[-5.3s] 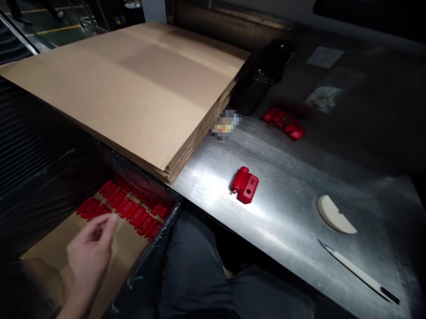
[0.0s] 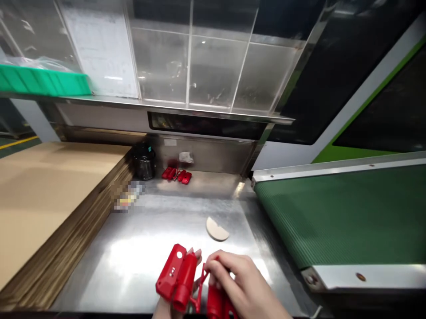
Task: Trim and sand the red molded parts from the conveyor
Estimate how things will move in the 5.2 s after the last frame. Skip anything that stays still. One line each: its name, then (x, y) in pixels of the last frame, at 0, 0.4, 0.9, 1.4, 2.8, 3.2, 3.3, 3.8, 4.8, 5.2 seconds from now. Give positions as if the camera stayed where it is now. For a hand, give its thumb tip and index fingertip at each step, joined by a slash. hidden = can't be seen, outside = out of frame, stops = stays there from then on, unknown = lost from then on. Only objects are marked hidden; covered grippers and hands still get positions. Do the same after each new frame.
red molded plastic part: (177, 277) (125, 299) (116, 285) (82, 299) hidden hidden hidden outside outside outside
red molded plastic part: (220, 300) (170, 310) (171, 293) (186, 287) hidden (175, 243) stops
thin red plastic runner: (200, 285) (146, 302) (145, 273) (110, 296) hidden hidden hidden hidden hidden hidden
white craft knife: hidden (238, 268) (238, 268) (238, 268) (238, 268) (238, 268) (238, 268) (238, 268) (223, 314) outside
left hand: (183, 307)/(189, 257) (121, 317)/(139, 279) (115, 293)/(133, 274) (75, 301)/(110, 270) unknown
right hand: (208, 259)/(210, 284) (151, 266)/(149, 285) outside/(164, 268) (183, 303)/(182, 260) unknown

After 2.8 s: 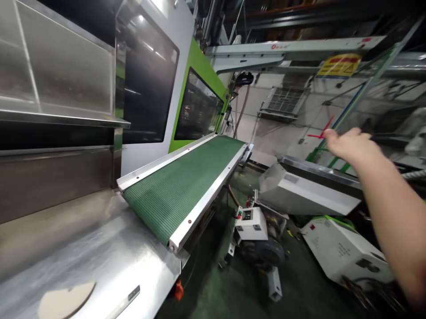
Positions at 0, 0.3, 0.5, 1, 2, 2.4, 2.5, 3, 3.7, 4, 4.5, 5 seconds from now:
white craft knife: (122, 305) (122, 305) (122, 305) (122, 305) outside outside outside outside hidden hidden hidden outside
right hand: (324, 118)/(327, 132) outside unknown

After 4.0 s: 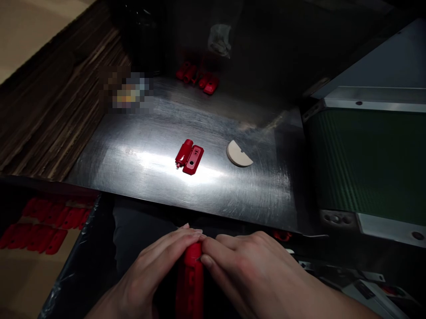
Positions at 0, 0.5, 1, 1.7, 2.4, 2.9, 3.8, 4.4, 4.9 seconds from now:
red molded plastic part: (191, 279) (191, 285) (190, 268) (165, 226) (164, 203) (151, 200) (146, 194) (147, 169) (145, 159)
red molded plastic part: (190, 156) (190, 156) (190, 156) (190, 156) (190, 156) (190, 156) (190, 156) (190, 156) (183, 179)
white craft knife: hidden hidden (231, 233) (234, 183) (248, 180) stops
beige half-round sanding pad: (238, 154) (238, 154) (238, 154) (238, 154) (221, 202) (180, 216) (177, 198) (244, 149) (248, 149)
left hand: outside/(192, 237) outside/(190, 240) (196, 300)/(197, 229) (138, 255)/(157, 196) (155, 220)/(151, 181) (163, 218)/(131, 183) (154, 207)/(129, 179) (144, 181)/(145, 148) (166, 199)/(154, 159)
right hand: (201, 260)/(208, 270) (202, 261)/(208, 270) (209, 235)/(220, 242) (235, 183)/(232, 180) (218, 196)/(218, 198) (180, 217)/(179, 217) (172, 212)/(170, 212) (244, 145)/(250, 141) (178, 201)/(193, 151)

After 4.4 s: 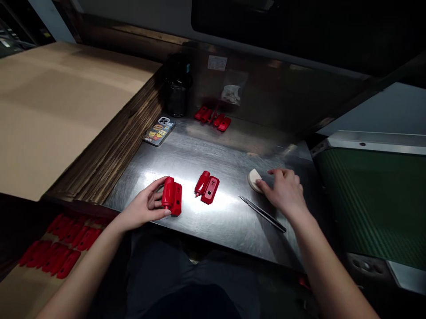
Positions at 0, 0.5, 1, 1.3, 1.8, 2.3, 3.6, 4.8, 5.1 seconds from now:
red molded plastic part: (172, 197) (169, 186) stops
red molded plastic part: (207, 187) (204, 209) (216, 252) (219, 264) (225, 290) (224, 288) (220, 288) (195, 214) (192, 213)
white craft knife: (264, 214) (264, 214) (258, 206) (267, 220) (239, 259) (233, 259) (236, 265) (265, 215) (265, 215)
beige half-round sanding pad: (258, 182) (262, 183) (262, 183) (262, 183) (262, 183) (262, 183) (262, 183) (238, 233) (225, 231)
left hand: (172, 210)/(172, 178) (193, 230)/(182, 191) (228, 287)/(208, 222) (229, 309)/(218, 229) outside/(231, 248) outside/(227, 242) (219, 311)/(226, 244) (207, 222)/(190, 193) (216, 235)/(186, 195)
right hand: (258, 178)/(263, 174) (199, 230)/(214, 184) (260, 208)/(261, 206) (264, 221)/(257, 220) (243, 260)/(244, 278) (239, 260)/(237, 276) (239, 263)/(246, 283) (233, 231)/(232, 237) (223, 230)/(222, 234)

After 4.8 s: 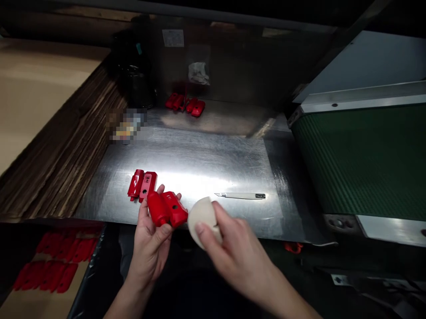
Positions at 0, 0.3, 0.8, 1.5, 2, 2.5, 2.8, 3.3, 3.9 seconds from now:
red molded plastic part: (166, 209) (161, 209) (158, 209) (156, 212) (153, 215) (182, 195) (167, 183) stops
beige half-round sanding pad: (204, 221) (194, 221) (193, 209) (194, 217) (230, 167) stops
red molded plastic part: (176, 102) (176, 102) (176, 102) (176, 102) (176, 102) (176, 102) (176, 102) (176, 102) (169, 147)
red molded plastic part: (195, 107) (195, 107) (195, 107) (195, 107) (195, 107) (195, 107) (195, 107) (191, 113) (201, 181)
thin red plastic runner: (185, 104) (185, 104) (185, 104) (185, 104) (185, 104) (185, 104) (185, 104) (185, 104) (189, 158)
left hand: (171, 216)/(158, 189) (182, 227)/(147, 193) (180, 227)/(143, 195) (180, 232)/(143, 197) (136, 225)/(151, 194) (159, 224)/(144, 201) (110, 202)/(113, 203) (111, 190)/(118, 199) (131, 195)/(151, 174)
right hand: (199, 220)/(202, 225) (191, 220)/(192, 224) (189, 220)/(189, 223) (187, 229)/(188, 232) (228, 166)/(233, 168) (180, 191)/(181, 202) (180, 160)/(188, 168) (185, 111)/(189, 105) (197, 197)/(191, 172)

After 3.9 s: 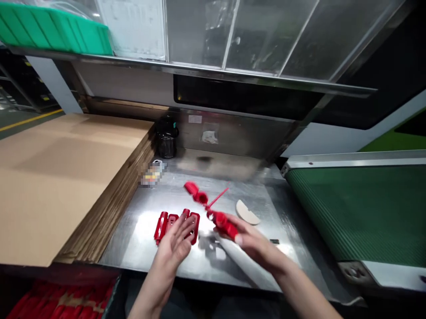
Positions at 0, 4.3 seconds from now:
red molded plastic part: (196, 192) (234, 296)
red molded plastic part: (225, 225) (231, 209)
left hand: (185, 235)/(186, 216) outside/(218, 257)
right hand: (232, 239)/(216, 216) (250, 287)/(224, 275)

